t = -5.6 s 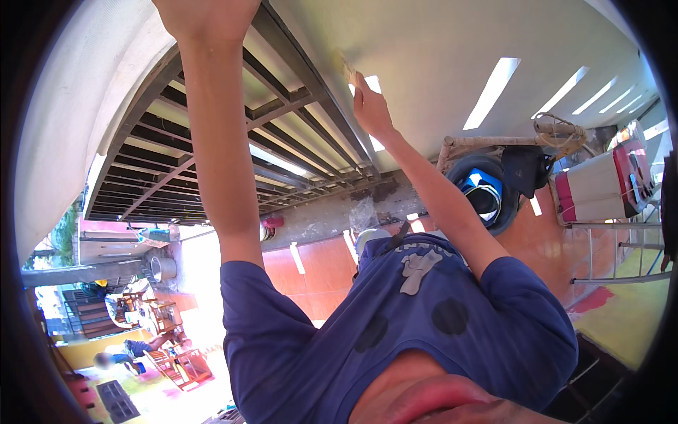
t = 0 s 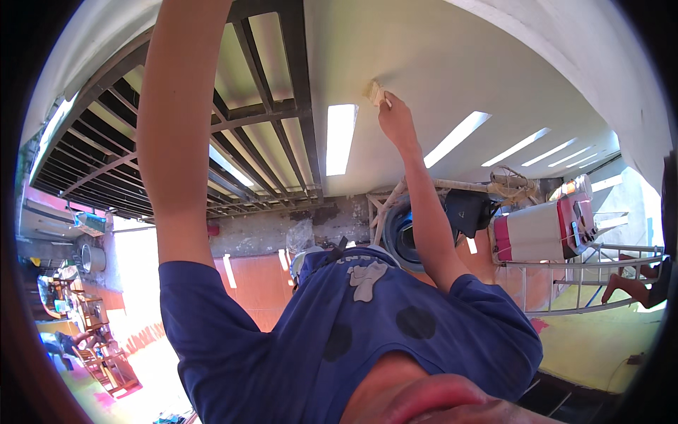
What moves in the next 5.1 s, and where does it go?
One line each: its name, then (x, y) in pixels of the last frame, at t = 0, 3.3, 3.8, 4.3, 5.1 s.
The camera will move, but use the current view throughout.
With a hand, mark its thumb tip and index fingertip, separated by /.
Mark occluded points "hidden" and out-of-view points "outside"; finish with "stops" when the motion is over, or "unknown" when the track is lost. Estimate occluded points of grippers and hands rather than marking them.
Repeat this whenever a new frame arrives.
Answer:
wooden paintbrush with red tip: (378, 96) (479, 33) (397, 91) (385, 49) (366, 121)
right hand: (382, 107)/(383, 97) (477, 28)/(482, 14) (401, 92)/(407, 77) (385, 84)/(393, 62) (370, 121)/(368, 121)

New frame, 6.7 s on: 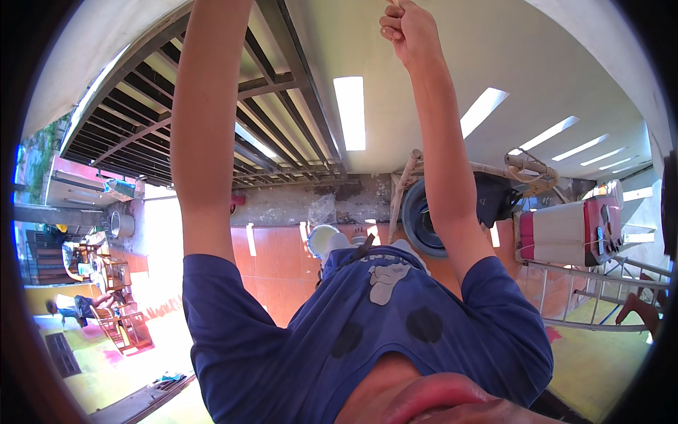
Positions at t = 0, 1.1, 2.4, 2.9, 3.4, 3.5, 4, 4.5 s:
wooden paintbrush with red tip: (395, 2) (378, 107) (368, 110) (377, 92) (406, 22) (414, 3) (407, 23) (390, 110)
white tarp sheet: (79, 53) (76, 75) hidden hidden (134, 18) (126, 13) (119, 5) outside
right hand: (397, 11)/(392, 9) (374, 106)/(366, 109) (371, 123)/(375, 118) (376, 109)/(381, 103) outside/(434, 13) (419, 16)/(418, 32) (410, 34)/(411, 27) (390, 114)/(394, 110)

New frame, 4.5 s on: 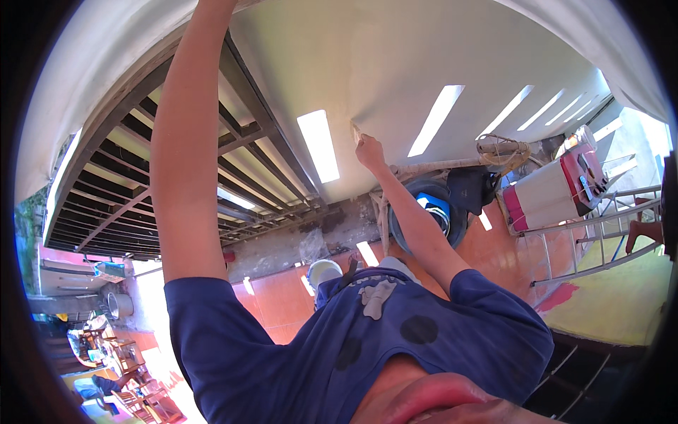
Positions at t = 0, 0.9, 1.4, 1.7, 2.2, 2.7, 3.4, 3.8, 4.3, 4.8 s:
wooden paintbrush with red tip: (357, 135) (380, 20) (369, 186) (407, 196) (416, 255) (380, 315) (331, 354) (322, 324) (334, 284) (335, 280)
white tarp sheet: (85, 69) (65, 93) (54, 115) hidden hidden hidden hidden hidden hidden hidden
right hand: (359, 139)/(360, 134) (379, 44)/(377, 34) (371, 192)/(371, 193) (416, 204)/(415, 216) (418, 259)/(430, 273) (383, 312)/(393, 326) (333, 355)/(344, 367) (325, 330)/(334, 338) (337, 293)/(337, 286) (333, 285)/(332, 277)

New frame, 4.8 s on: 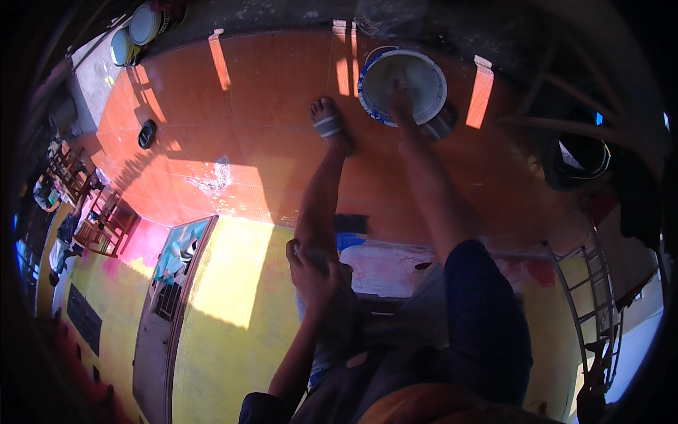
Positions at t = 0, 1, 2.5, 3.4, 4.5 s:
wooden paintbrush with red tip: (399, 85) (400, 85) (411, 107) (401, 109) hidden
left hand: (330, 257)/(302, 241) (325, 254)/(297, 236) (320, 251)/(295, 237) (320, 249)/(296, 236) (313, 281)/(310, 254)
right hand: (390, 92)/(395, 75) (400, 91)/(403, 89) (408, 128)/(416, 124) (400, 127)/(402, 128) (659, 268)/(648, 258)

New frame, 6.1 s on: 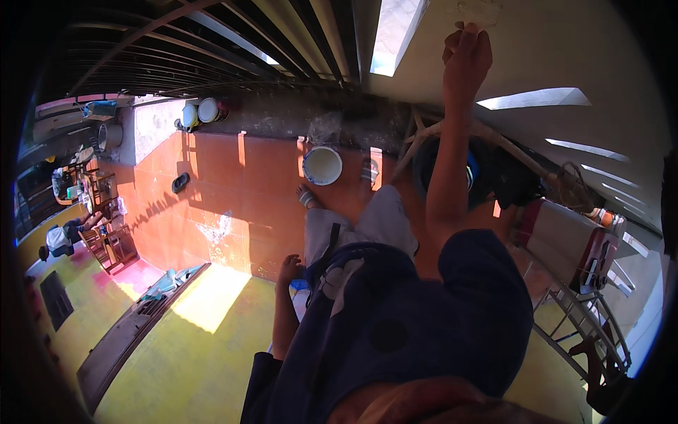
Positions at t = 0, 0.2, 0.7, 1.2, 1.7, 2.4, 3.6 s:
wooden paintbrush with red tip: (476, 15) (445, 30) (422, 53) (413, 68) (429, 57) (425, 70) (403, 80)
left hand: (297, 259)/(298, 255) (295, 249)/(295, 245) (295, 256)/(296, 253) (309, 241)/(312, 238) (299, 235)/(303, 233) (306, 237)/(311, 236) (332, 198)/(337, 198)
right hand: (463, 34)/(447, 37) (435, 42)/(432, 45) (418, 56)/(410, 63) (411, 73)/(408, 80) (425, 69)/(428, 59) (421, 82)/(417, 76) (401, 89)/(405, 81)

